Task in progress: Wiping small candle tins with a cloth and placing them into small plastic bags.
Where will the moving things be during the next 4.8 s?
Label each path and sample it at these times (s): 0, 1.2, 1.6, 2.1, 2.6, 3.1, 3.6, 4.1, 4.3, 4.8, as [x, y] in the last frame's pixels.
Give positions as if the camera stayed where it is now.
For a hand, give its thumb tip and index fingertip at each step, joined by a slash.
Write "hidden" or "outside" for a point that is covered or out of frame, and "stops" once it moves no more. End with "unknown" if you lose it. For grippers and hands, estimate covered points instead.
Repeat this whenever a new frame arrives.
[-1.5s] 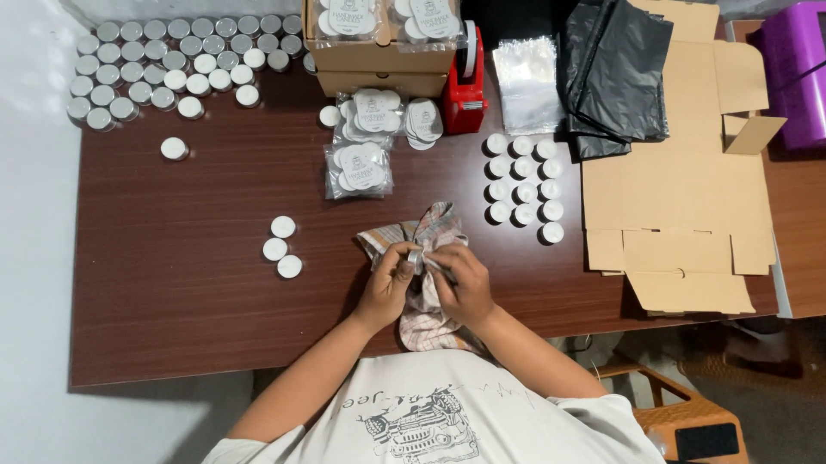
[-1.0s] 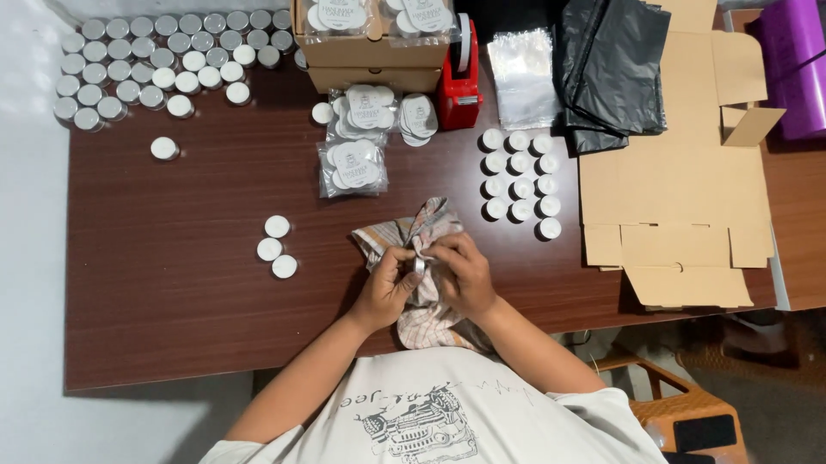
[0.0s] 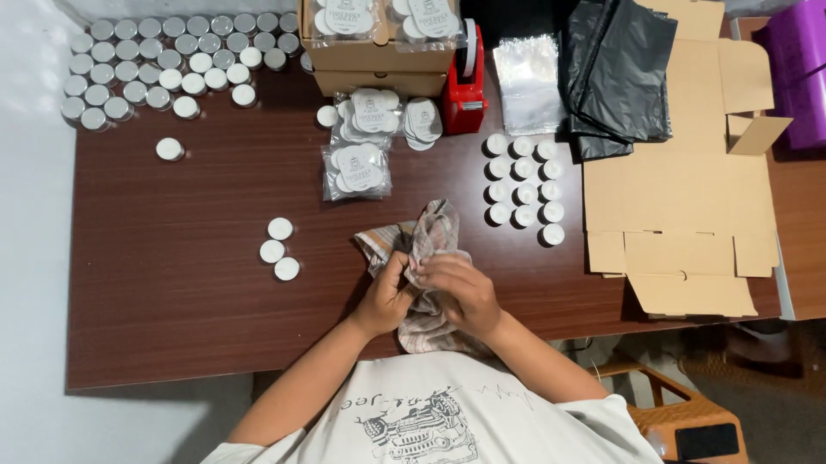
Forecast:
left hand: [425, 277]/[417, 275] [417, 266]/[416, 247] [413, 265]/[418, 248] [410, 263]/[418, 250] [409, 267]/[415, 258] [424, 277]/[437, 264] [418, 275]/[431, 260] [416, 270]/[423, 247] [409, 276]/[410, 245] [410, 268]/[414, 241]
right hand: [435, 276]/[416, 279] [432, 264]/[424, 258] [429, 264]/[424, 254] [417, 287]/[413, 277] [420, 291]/[409, 285] [424, 289]/[412, 286] [432, 269]/[422, 263] [435, 265]/[425, 255] [422, 278]/[416, 256] [406, 292]/[417, 239]

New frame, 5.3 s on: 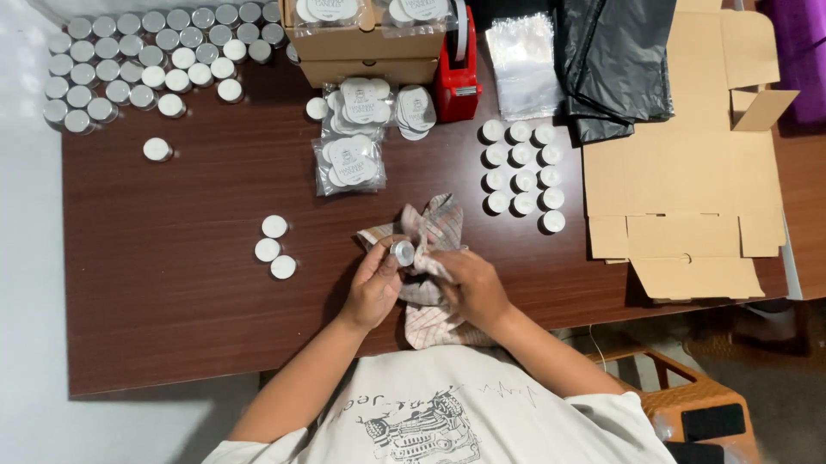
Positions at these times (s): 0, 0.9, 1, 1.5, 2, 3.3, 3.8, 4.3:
small white candle tin: [403, 253] [400, 247] [400, 248] [403, 249] [429, 266] [525, 221] stops
left hand: [397, 254]/[409, 234] [400, 256]/[404, 236] [419, 270]/[423, 249] [404, 258]/[407, 236] [427, 278]/[424, 259] [438, 273]/[432, 248] [386, 284]/[389, 270] [300, 276]/[289, 259]
right hand: [437, 276]/[430, 261] [391, 321]/[406, 251] [407, 289]/[421, 224] [400, 302]/[415, 234] [427, 278]/[422, 244] [501, 238]/[505, 224] [431, 266]/[424, 261] [430, 273]/[443, 265]

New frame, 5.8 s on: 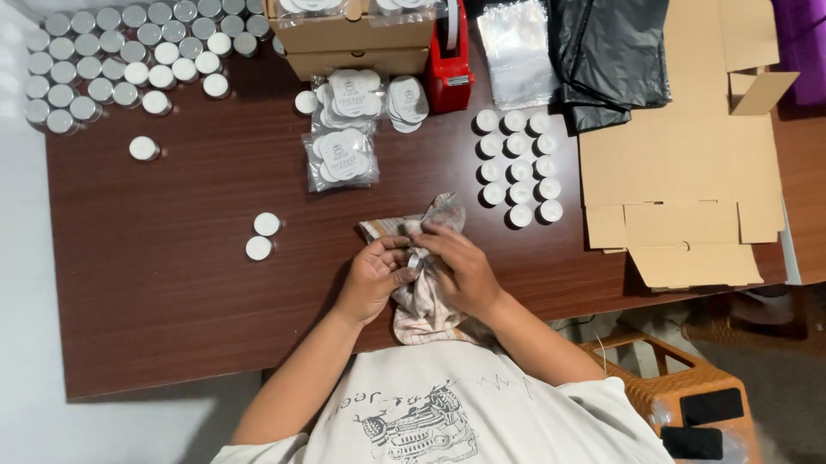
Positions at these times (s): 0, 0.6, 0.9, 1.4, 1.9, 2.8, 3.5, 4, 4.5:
left hand: [417, 270]/[407, 240] [417, 266]/[402, 240] [419, 270]/[401, 239] [407, 256]/[402, 237] [394, 251]/[392, 238] [391, 250]/[389, 241] [394, 253]/[393, 246] [398, 255]/[399, 239] [402, 255]/[403, 242]
right hand: [431, 252]/[414, 238] [423, 281]/[402, 274] [420, 282]/[396, 274] [412, 283]/[392, 265] [415, 272]/[394, 258] [409, 275]/[390, 263] [383, 299]/[394, 235] [411, 272]/[400, 235] [409, 263]/[397, 227]

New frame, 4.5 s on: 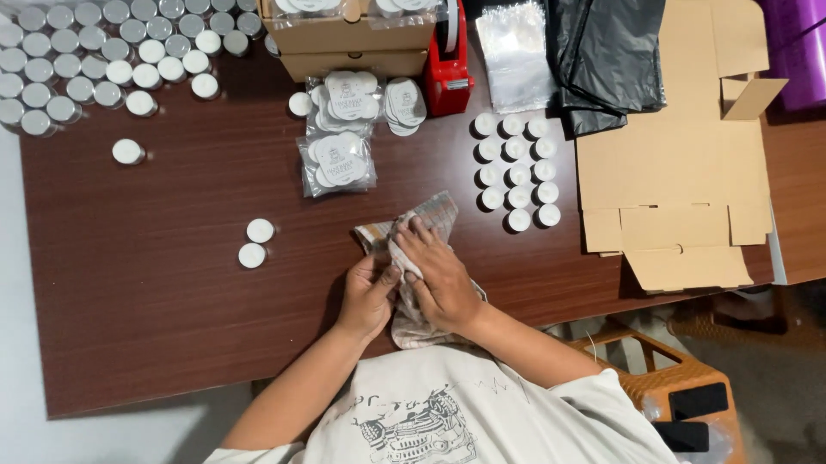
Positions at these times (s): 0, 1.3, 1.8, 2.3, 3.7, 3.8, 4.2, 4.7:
plaid cloth: [417, 267] [415, 271] [418, 273] [420, 273] [421, 272] [420, 272] [430, 281] [433, 281]
left hand: [401, 263]/[401, 249] [402, 275]/[398, 253] [417, 291]/[396, 235] [418, 288]/[399, 235] [427, 285]/[415, 263] [430, 285]/[417, 261] [434, 283]/[417, 256] [437, 285]/[423, 260]
right hand: [410, 272]/[396, 236] [417, 280]/[399, 246] [418, 279]/[400, 258] [420, 284]/[405, 254] [417, 296]/[415, 268] [419, 297]/[406, 270] [475, 244]/[491, 217] [487, 237]/[498, 219]

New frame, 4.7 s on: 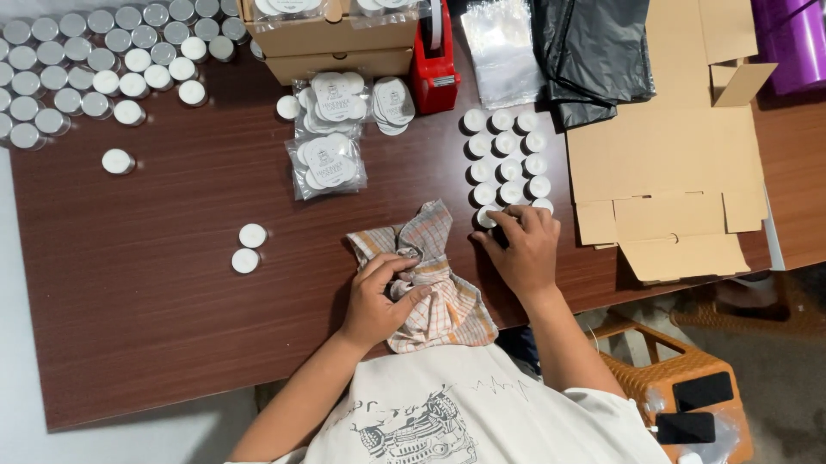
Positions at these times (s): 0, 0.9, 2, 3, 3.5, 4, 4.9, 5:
plaid cloth: [426, 280] [408, 280] [412, 266] [405, 271] [407, 270] [409, 267] stops
small white candle tin: [245, 260] hidden hidden hidden [412, 285] [406, 278] [394, 266] [393, 264]
left hand: [429, 283]/[415, 259] [286, 258]/[265, 245] [403, 274]/[393, 270] [420, 296]/[416, 282] [422, 297]/[415, 284] [406, 266]/[409, 262] [406, 267]/[413, 253] [394, 266]/[400, 256]
right hand: [480, 233]/[490, 215] [424, 270]/[420, 273] [392, 319]/[399, 269] [420, 336]/[398, 279] [419, 310]/[403, 263] [400, 324]/[400, 259] [394, 346]/[396, 262] [395, 340]/[399, 263]

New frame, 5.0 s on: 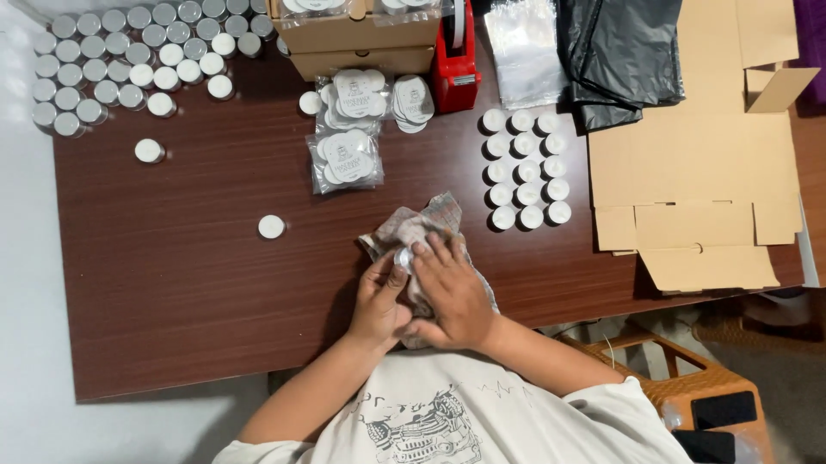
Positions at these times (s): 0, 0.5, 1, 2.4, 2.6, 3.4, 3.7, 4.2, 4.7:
plaid cloth: [425, 262] [425, 263] [427, 263] [440, 272] [440, 272] [433, 275] [431, 275] [424, 280] [418, 277]
small white candle tin: [404, 258] [411, 258] [415, 254] [523, 201] [522, 200] stops
left hand: [405, 260]/[412, 250] [414, 259]/[419, 246] [412, 249]/[424, 242] [450, 288]/[438, 266] [450, 287]/[437, 268] [430, 293]/[426, 268] [409, 284]/[417, 277] [359, 265]/[321, 221] [268, 159]/[215, 123]
right hand: [403, 334]/[411, 258] [411, 329]/[418, 255] [411, 323]/[420, 248] [528, 205]/[535, 193] [526, 199]/[533, 194] [456, 270]/[445, 251] [443, 269]/[446, 263] [441, 293]/[417, 260] [435, 295]/[411, 256]

